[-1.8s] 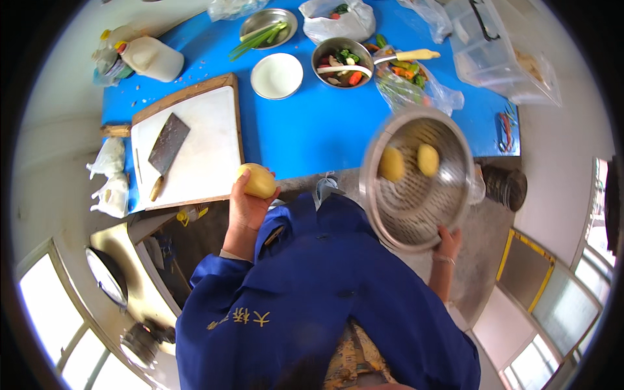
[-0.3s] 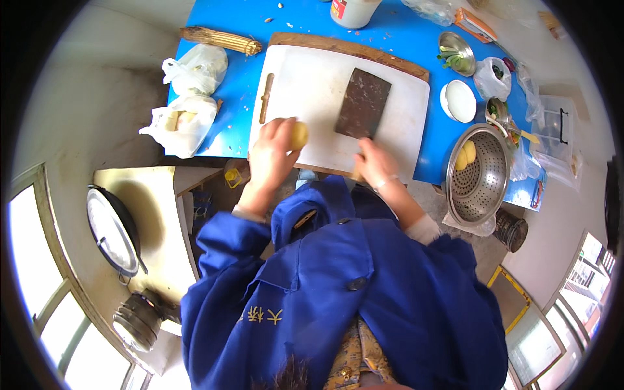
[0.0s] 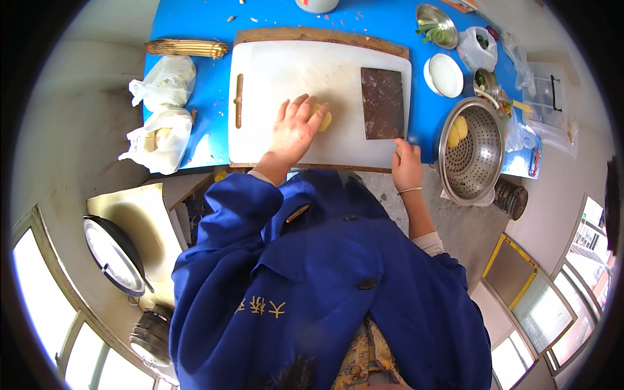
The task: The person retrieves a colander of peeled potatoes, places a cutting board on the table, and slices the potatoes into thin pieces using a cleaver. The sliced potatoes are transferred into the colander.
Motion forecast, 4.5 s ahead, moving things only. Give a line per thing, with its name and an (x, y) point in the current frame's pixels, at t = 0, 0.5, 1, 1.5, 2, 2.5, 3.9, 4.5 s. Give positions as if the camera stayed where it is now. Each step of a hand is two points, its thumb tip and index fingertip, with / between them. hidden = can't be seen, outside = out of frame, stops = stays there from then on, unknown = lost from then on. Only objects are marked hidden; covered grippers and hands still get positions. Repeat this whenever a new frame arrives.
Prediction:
cleaver with wooden handle: (383, 109) (397, 104) (379, 112) (394, 119) (401, 120) (395, 122) (348, 106) (359, 110)
peeled potato: (318, 117) (314, 117) (304, 120) (311, 122) stops
left hand: (312, 128)/(325, 105) (310, 137)/(316, 113) (304, 139)/(300, 115) (305, 139)/(309, 111) (361, 162)/(362, 124) (290, 172)/(291, 168) (319, 138)/(320, 125) (307, 142)/(310, 127)
right hand: (394, 153)/(399, 138) (401, 153)/(402, 149) (392, 146)/(389, 153) (402, 152)/(401, 160) (407, 157)/(396, 157) (406, 162)/(402, 149) (390, 155)/(384, 141) (395, 157)/(392, 145)

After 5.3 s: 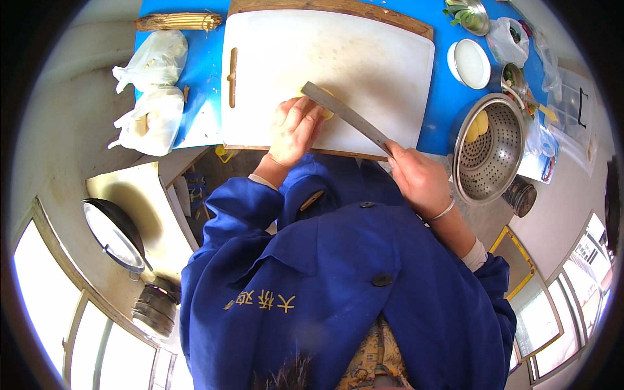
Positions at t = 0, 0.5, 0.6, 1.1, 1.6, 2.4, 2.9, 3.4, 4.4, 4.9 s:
cleaver with wooden handle: (350, 119) (345, 118) (349, 115) (359, 113) (353, 121) (345, 121) (309, 98) (362, 91) (301, 96) (392, 114)
left hand: (318, 116)/(321, 104) (317, 117)/(320, 105) (317, 118)/(320, 104) (317, 117)/(321, 103) (317, 120)/(323, 107) (317, 120)/(319, 110) (322, 122)/(319, 114) (325, 118)/(331, 96) (318, 121)/(320, 111) (316, 119)/(323, 93)
right hand: (391, 162)/(389, 143) (386, 161)/(385, 141) (388, 158)/(387, 139) (396, 157)/(395, 141) (393, 164)/(391, 147) (386, 161)/(384, 147) (348, 129)/(351, 124) (392, 129)/(396, 128) (345, 122)/(352, 121) (411, 156)/(411, 153)

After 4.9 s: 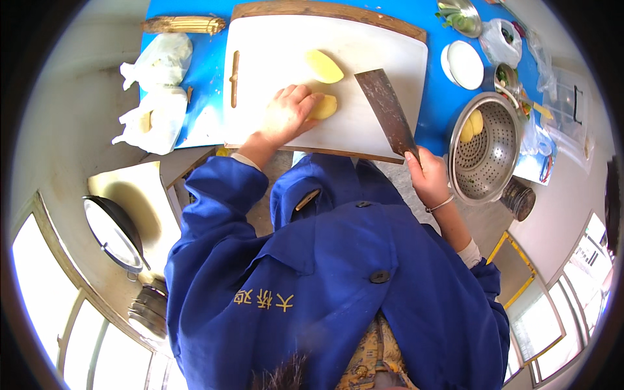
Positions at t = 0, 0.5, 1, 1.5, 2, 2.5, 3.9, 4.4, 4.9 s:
cleaver with wooden handle: (387, 114) (376, 122) (372, 127) (375, 132) (373, 132) (374, 133) (376, 114) (364, 115) (365, 118)
peeled potato: (320, 105) (351, 111) (352, 108) (353, 111) (352, 112) (353, 112) (355, 111) (350, 114) (351, 115)
left hand: (314, 120)/(321, 95) (352, 123)/(357, 110) (353, 124)/(363, 115) (354, 127)/(361, 118) stops
right hand: (407, 154)/(407, 152) (406, 165)/(405, 152) (403, 170)/(404, 156) (409, 176)/(408, 161) (407, 173)/(406, 157) (407, 172)/(406, 158) (399, 155)/(398, 143) (396, 153)/(394, 140) (396, 155)/(396, 147)

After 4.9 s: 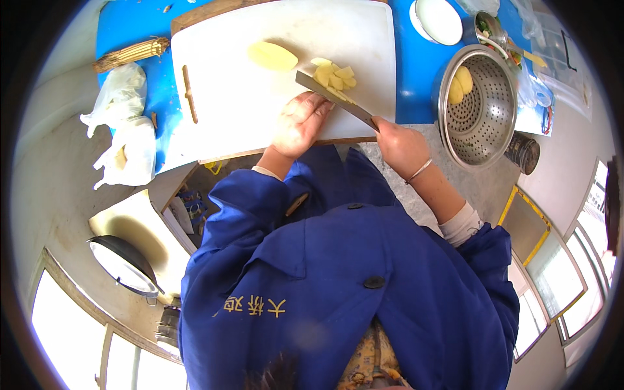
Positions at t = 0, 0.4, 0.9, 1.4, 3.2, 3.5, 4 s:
cleaver with wooden handle: (337, 99) (344, 113) (339, 109) (339, 104) (326, 93) (328, 108) (328, 108)
left hand: (323, 114)/(329, 102) (321, 117)/(328, 104) (321, 115)/(328, 105) (319, 118)/(327, 104) (317, 122)/(325, 107) stops
right hand: (379, 133)/(377, 124) (392, 149)/(389, 139) (388, 146)/(384, 137) (383, 141)/(382, 132) (365, 122)/(367, 116) (378, 139)/(377, 132) (375, 139)/(376, 133)

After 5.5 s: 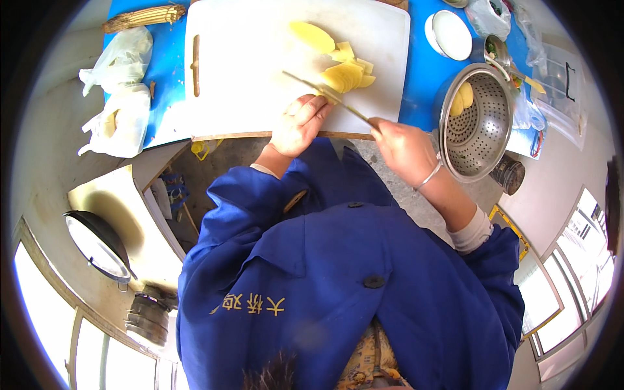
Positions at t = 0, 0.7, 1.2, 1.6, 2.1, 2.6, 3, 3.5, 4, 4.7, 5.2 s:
cleaver with wooden handle: (331, 98) (318, 93) (315, 90) (323, 99) (323, 90) (319, 94) (317, 95) (318, 94) (317, 100) (323, 76) (331, 98)
peeled potato: (322, 97) (319, 100) (320, 99) (318, 99) (320, 100) (319, 103) (313, 102) (314, 104) (311, 106) (309, 104) (347, 74)
left hand: (319, 121)/(331, 103) (318, 122)/(330, 104) (318, 122)/(329, 103) (318, 121)/(327, 104) (316, 121)/(326, 104) (317, 123)/(326, 105) (312, 126)/(322, 109) (309, 122)/(318, 110) (310, 123)/(317, 111) (308, 116)/(312, 108) (248, 59)/(242, 46)
right hand: (376, 132)/(377, 131) (361, 126)/(365, 123) (359, 125)/(363, 123) (368, 132)/(372, 130) (366, 125)/(373, 126) (360, 125)/(369, 126) (351, 133)/(357, 133) (356, 137)/(362, 139) (352, 138)/(355, 136) (353, 120)/(360, 123) (370, 139)/(375, 141)

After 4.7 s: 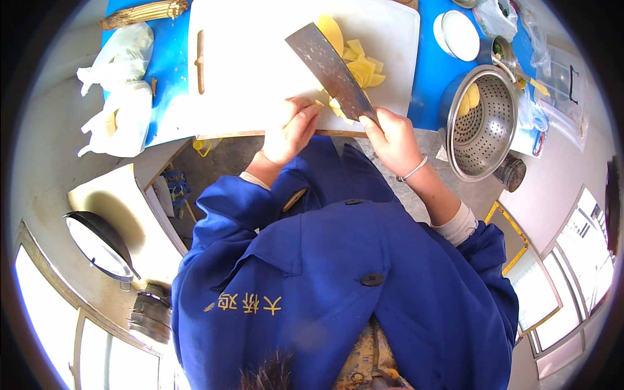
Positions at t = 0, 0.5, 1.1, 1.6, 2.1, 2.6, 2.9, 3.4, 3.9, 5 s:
cleaver with wooden handle: (332, 74) (341, 97) (340, 109) (350, 113) (355, 126) (346, 91) (331, 90) (323, 97) (316, 103) (353, 110)
peeled potato: (318, 102) (357, 72) stops
peeled potato half: (331, 33) (331, 33) (312, 37) (299, 33) (278, 25) (268, 69) (285, 84) (296, 83) (298, 85) (283, 77)
left hand: (316, 114)/(321, 106) (255, 56)/(249, 43) (310, 39)/(294, 23) (356, 96)/(362, 36) (298, 54)/(290, 15) (268, 67)/(250, 49) (278, 100)/(260, 85) (288, 93)/(278, 78) (291, 94)/(289, 81) (270, 91)/(268, 69)
right hand: (362, 120)/(369, 122) (379, 139)/(384, 141) (395, 128)/(387, 115) (397, 131)/(394, 118) (392, 156)/(391, 150) (365, 131)/(372, 137) (359, 137)/(362, 143) (354, 147)/(358, 146) (355, 153)/(360, 149) (378, 158)/(378, 152)

